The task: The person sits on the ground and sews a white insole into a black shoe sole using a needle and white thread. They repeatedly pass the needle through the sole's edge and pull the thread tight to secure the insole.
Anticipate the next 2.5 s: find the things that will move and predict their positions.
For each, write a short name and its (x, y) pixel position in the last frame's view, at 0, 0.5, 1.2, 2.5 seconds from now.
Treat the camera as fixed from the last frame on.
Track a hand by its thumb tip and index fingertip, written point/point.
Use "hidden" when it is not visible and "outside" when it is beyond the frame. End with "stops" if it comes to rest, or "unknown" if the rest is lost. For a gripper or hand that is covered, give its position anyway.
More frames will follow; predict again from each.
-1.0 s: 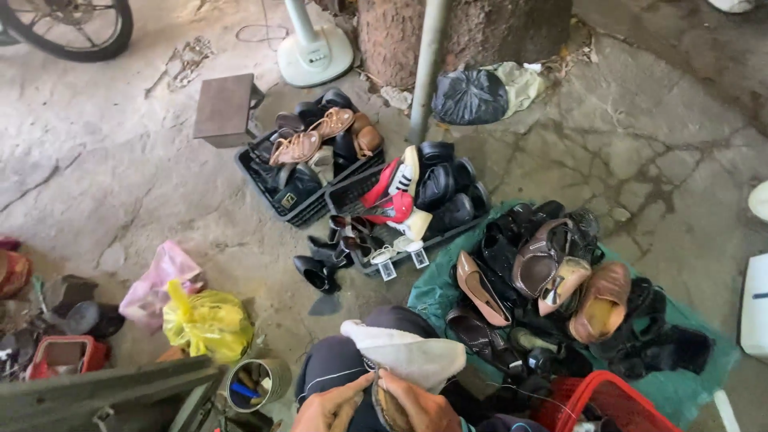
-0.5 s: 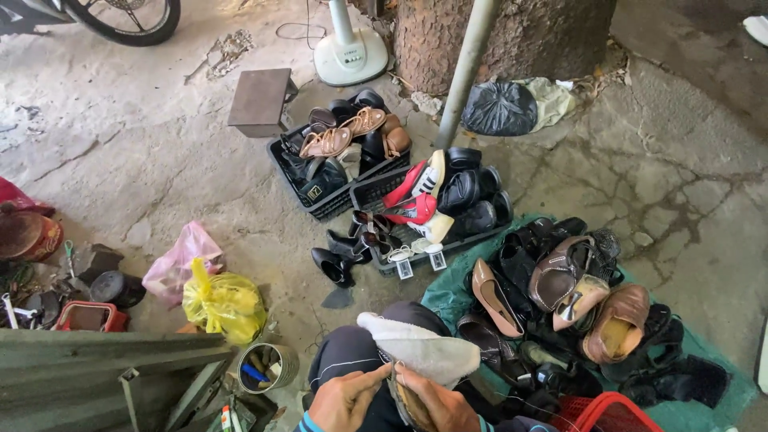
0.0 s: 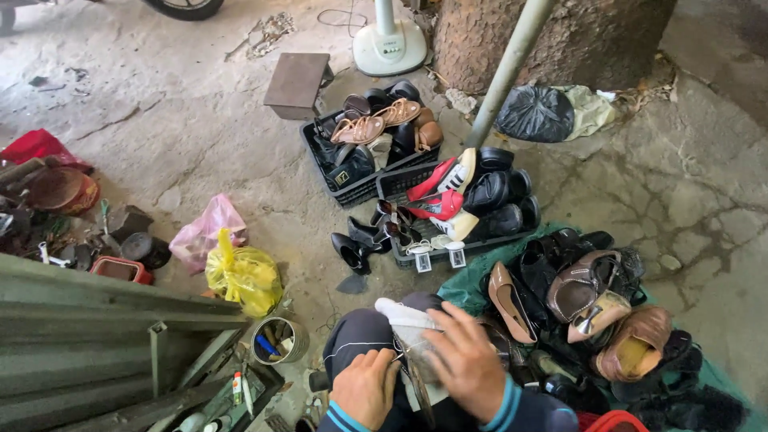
dark shoe sole: (415, 382) (407, 390) (407, 382) (415, 410)
left hand: (394, 364)/(391, 364) (391, 361)/(388, 371) (388, 362)/(378, 375) (397, 366)/(392, 375)
right hand: (430, 350)/(424, 335) (420, 366)/(414, 374) (405, 355)/(399, 346) (420, 369)/(412, 361)

